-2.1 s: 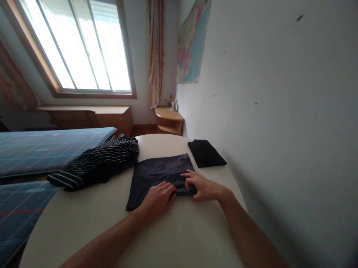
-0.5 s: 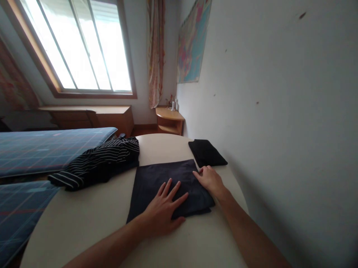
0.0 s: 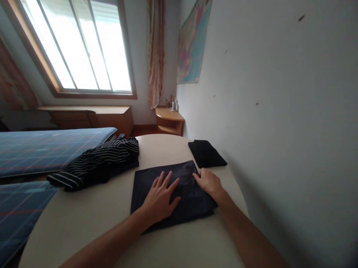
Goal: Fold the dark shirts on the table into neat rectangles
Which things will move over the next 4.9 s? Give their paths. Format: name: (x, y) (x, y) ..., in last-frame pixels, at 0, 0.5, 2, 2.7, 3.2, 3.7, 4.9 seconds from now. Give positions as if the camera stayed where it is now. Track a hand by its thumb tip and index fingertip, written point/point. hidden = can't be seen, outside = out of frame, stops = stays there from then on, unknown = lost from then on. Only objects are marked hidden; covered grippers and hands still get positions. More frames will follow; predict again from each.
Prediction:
dark gray garment with white piping: (171, 194) (171, 195) (174, 193) (155, 201) (158, 199) stops
left hand: (180, 199)/(180, 181) (176, 187)/(171, 172) (151, 187)/(155, 179) (140, 167)/(145, 172) (145, 172)/(146, 168) (144, 170)/(145, 166) (145, 173)/(147, 165)
right hand: (195, 174)/(200, 176) (194, 173)/(199, 175) (192, 159)/(194, 159) (142, 181)/(145, 175) (145, 192)/(145, 190) (144, 239)/(142, 199) (163, 199)/(165, 192)

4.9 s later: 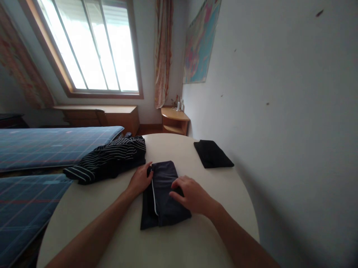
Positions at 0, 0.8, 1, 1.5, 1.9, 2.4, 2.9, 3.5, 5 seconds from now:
dark gray garment with white piping: (164, 194) (166, 204) (168, 202) (170, 202) (178, 194) (183, 185) (182, 185) (182, 186) (193, 179)
left hand: (152, 171)/(154, 163) (165, 168)/(167, 167) (163, 169)/(163, 172) (161, 171)/(160, 172) (185, 221)/(195, 207) (184, 207)/(189, 201) (186, 203)/(191, 202) (181, 201)/(177, 180) (179, 185)/(179, 170)
right hand: (170, 196)/(171, 190) (178, 190)/(183, 189) (180, 183)/(184, 184) (183, 182)/(186, 187) (191, 177)/(194, 181) (192, 173)/(193, 173) (189, 176)/(188, 174) (183, 180)/(181, 172) (194, 164)/(196, 161)

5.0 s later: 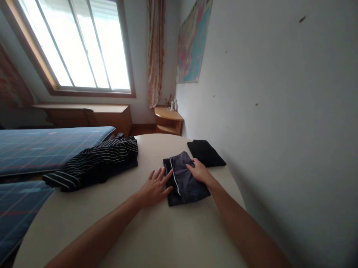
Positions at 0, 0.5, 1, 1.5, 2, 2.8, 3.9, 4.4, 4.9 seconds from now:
dark gray garment with white piping: (186, 179) (196, 153) (210, 149) (207, 151) (206, 150) (210, 151) stops
black shirt with white stripes: (95, 162) (95, 162) (95, 162) (95, 162) (95, 162) (95, 161) (116, 174) (131, 168) (136, 179)
left hand: (172, 187)/(173, 171) (169, 178)/(168, 166) (168, 178)/(168, 166) (168, 178)/(168, 166) (168, 178)/(168, 166) (116, 151)/(115, 148) (164, 168)/(164, 162) (153, 195)/(162, 164) (159, 194)/(169, 184)
right hand: (187, 164)/(189, 161) (193, 141)/(194, 137) (209, 140)/(211, 139) (209, 142)/(214, 142) (204, 139)/(205, 142) (176, 166)/(176, 160) (167, 172)/(166, 168) (195, 154)/(194, 151) (171, 193)/(168, 180)

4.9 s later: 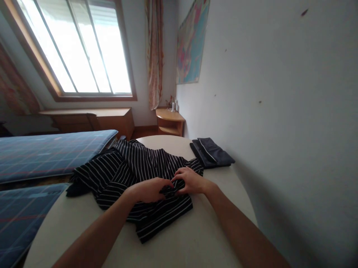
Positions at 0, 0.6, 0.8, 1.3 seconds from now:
black shirt with white stripes: (140, 182) (138, 170) (136, 169) (141, 177)
left hand: (164, 197)/(174, 187) (161, 193)/(168, 179) (157, 181)/(162, 163) (160, 187)/(160, 188)
right hand: (176, 196)/(172, 183) (186, 166)/(182, 161) (184, 170)/(178, 167) (184, 191)/(181, 182)

